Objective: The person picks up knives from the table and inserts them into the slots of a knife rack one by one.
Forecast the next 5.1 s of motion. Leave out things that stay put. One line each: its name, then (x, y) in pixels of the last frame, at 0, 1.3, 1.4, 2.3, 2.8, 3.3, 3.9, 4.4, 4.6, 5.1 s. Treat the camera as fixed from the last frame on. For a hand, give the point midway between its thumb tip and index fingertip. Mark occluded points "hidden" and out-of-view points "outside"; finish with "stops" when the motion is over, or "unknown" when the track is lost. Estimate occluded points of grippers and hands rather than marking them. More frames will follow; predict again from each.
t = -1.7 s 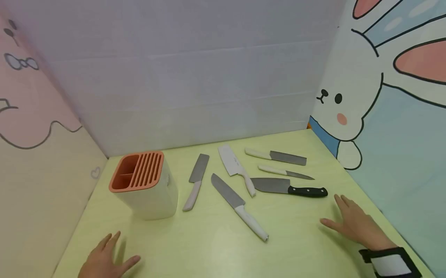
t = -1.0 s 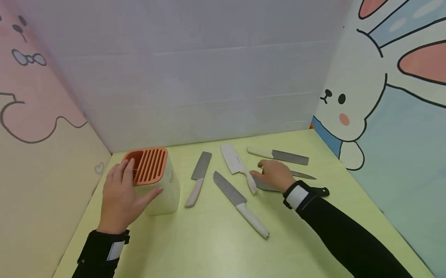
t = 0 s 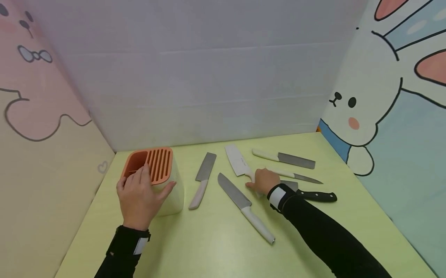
white cleaver with wide blade: (242, 167) (243, 166) (242, 166) (251, 157) (258, 164) (251, 177) (249, 177) (246, 174) (242, 167) (211, 135)
left hand: (159, 175) (159, 176) (159, 176) (159, 168) (187, 171) (222, 177) (220, 185) (216, 184) (212, 181) (202, 160)
right hand: (252, 185) (254, 181) (255, 182) (273, 168) (286, 169) (275, 175) (269, 175) (273, 165) (280, 153) (270, 170)

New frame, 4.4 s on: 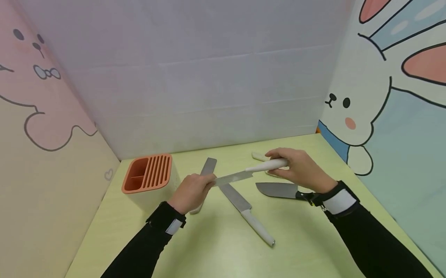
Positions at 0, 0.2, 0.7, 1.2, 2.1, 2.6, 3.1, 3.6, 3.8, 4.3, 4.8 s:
white cleaver with wide blade: (242, 175) (239, 168) (208, 139) (169, 134) (98, 144) (100, 138) (113, 137) (127, 141) (131, 142) (137, 144) (142, 147)
left hand: (214, 186) (210, 183) (199, 163) (173, 150) (109, 152) (107, 150) (121, 149) (132, 150) (133, 152) (138, 154) (142, 157)
right hand: (268, 165) (274, 153) (266, 170) (264, 182) (260, 191) (259, 202) (261, 201) stops

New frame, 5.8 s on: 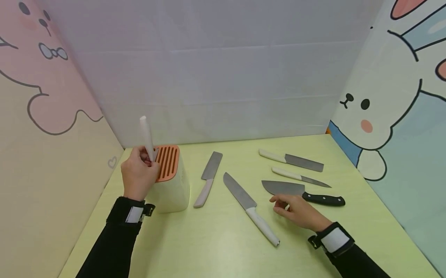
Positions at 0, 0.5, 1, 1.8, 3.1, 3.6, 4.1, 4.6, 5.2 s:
black-handled knife: (302, 192) (302, 192) (302, 192) (302, 192) (302, 192) (299, 190) (298, 191) (300, 190) (291, 183)
left hand: (150, 156) (151, 157) (153, 156) (153, 155) (160, 174) stops
right hand: (271, 205) (272, 206) (271, 206) (271, 207) (313, 193) (324, 198) (323, 200) (324, 197) (319, 189)

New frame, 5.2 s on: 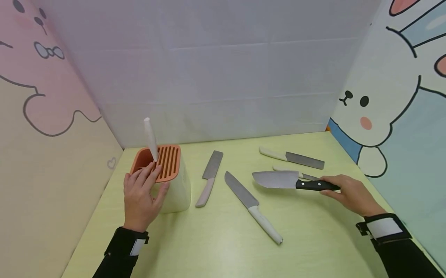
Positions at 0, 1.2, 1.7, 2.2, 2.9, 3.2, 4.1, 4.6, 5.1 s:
black-handled knife: (295, 181) (268, 177) (252, 185) (248, 192) (223, 173) (201, 167) (115, 159) (107, 161) (109, 155)
left hand: (163, 175) (240, 191) (254, 188) (251, 192) (227, 173) (203, 162) (110, 151) (97, 155) (100, 151)
right hand: (321, 187) (295, 183) (278, 186) (269, 192) (275, 177) (277, 181) (281, 186) (279, 189) (277, 190)

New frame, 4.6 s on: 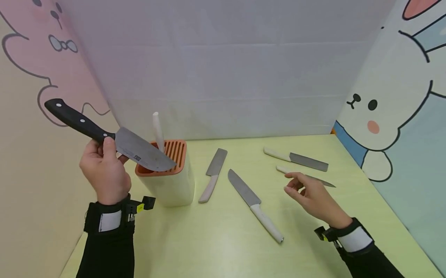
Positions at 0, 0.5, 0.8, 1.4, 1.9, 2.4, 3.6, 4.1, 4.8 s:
black-handled knife: (117, 141) (120, 135) (133, 135) (155, 140) (161, 145) (163, 151) stops
left hand: (109, 134) (112, 130) (125, 130) (154, 134) (161, 142) (164, 148) (164, 156) stops

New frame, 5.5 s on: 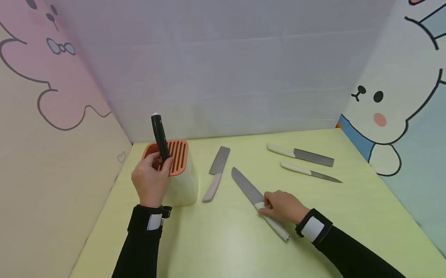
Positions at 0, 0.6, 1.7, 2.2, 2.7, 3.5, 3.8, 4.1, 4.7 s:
square-tipped knife with pale pink handle: (217, 172) (217, 172) (216, 173) (217, 176) (214, 176) (218, 160) (219, 151) (223, 140) (239, 130)
left hand: (166, 157) (166, 158) (165, 158) (164, 159) (165, 160) (162, 169) (174, 175) (175, 176) (171, 173)
right hand: (263, 209) (255, 190) (213, 190) (214, 193) (212, 192) (216, 170) (219, 155) (224, 144) (250, 119)

